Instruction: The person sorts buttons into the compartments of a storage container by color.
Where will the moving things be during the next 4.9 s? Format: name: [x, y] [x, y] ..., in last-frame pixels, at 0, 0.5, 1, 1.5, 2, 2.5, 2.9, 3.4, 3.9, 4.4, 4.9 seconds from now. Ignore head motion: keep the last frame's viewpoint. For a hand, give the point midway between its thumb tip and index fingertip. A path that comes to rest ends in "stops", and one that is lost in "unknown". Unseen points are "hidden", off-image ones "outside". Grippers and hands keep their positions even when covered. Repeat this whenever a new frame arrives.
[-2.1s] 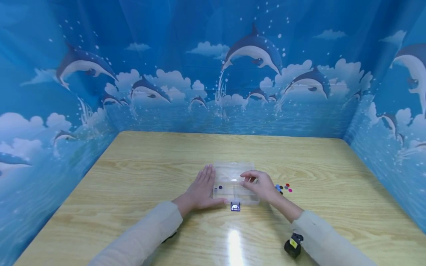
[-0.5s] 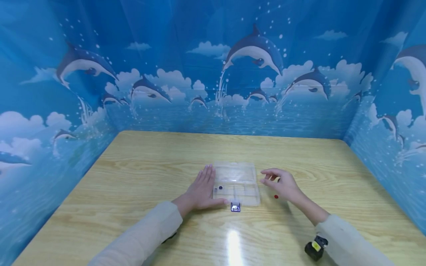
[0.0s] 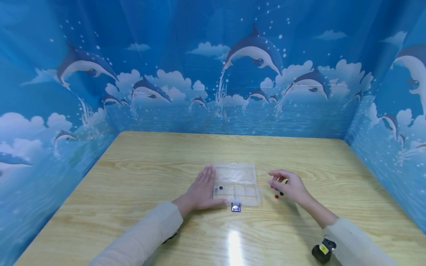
right hand: [269, 177] [276, 179] [280, 183] [282, 189] [282, 191] [282, 194] [282, 194] [282, 194] [283, 194] [283, 193] [282, 191]

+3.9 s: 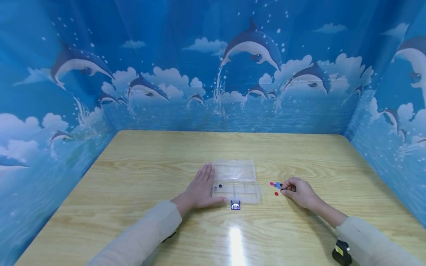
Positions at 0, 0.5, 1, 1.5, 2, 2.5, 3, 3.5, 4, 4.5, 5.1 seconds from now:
dark brown button: [282, 190] [281, 189] [279, 188] [277, 187] [274, 185] [271, 183] [268, 181] [264, 180] [258, 181] [253, 180] [246, 179]
right hand: [282, 191] [283, 190] [282, 188] [280, 187] [277, 186] [274, 185] [271, 182] [267, 181] [262, 181] [256, 180] [249, 180]

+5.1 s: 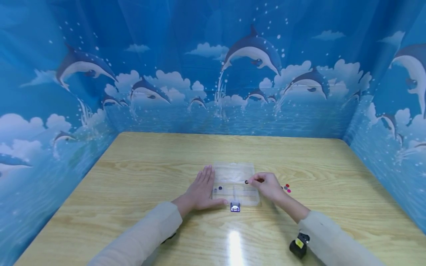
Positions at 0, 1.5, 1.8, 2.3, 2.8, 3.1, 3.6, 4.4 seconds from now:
dark brown button: [246, 182] [231, 182] [230, 181] [228, 184] stops
right hand: [249, 182] [233, 182] [232, 182] [229, 184] [230, 185] [230, 182] [234, 179] [241, 179]

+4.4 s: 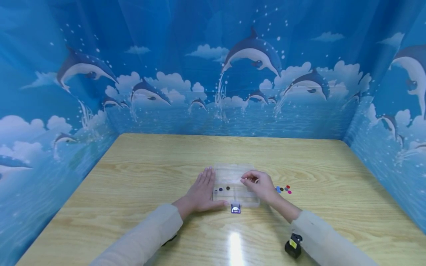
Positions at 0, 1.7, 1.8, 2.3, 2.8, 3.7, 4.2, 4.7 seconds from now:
right hand: [242, 181] [256, 184] [256, 184] [259, 184] [262, 184] [273, 185] [278, 184] [280, 186]

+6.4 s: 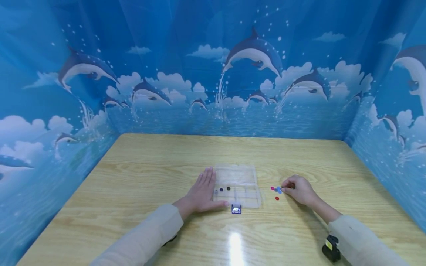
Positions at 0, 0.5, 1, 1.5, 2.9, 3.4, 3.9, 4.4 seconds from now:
dark brown button: [283, 188] [283, 188] [283, 188] [283, 187] [278, 184] [276, 185] [273, 183] [268, 182]
right hand: [282, 189] [282, 190] [283, 190] [285, 187] [281, 185] [279, 185] [276, 184] [270, 182]

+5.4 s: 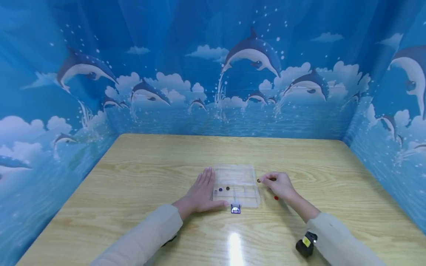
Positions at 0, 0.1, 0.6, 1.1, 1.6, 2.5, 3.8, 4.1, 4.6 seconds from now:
dark brown button: [258, 180] [258, 180] [253, 180] [249, 178] [243, 178] [232, 182] [229, 190] stops
right hand: [261, 180] [260, 180] [255, 180] [251, 178] [245, 178] [234, 182] [231, 188] [231, 187] [236, 179]

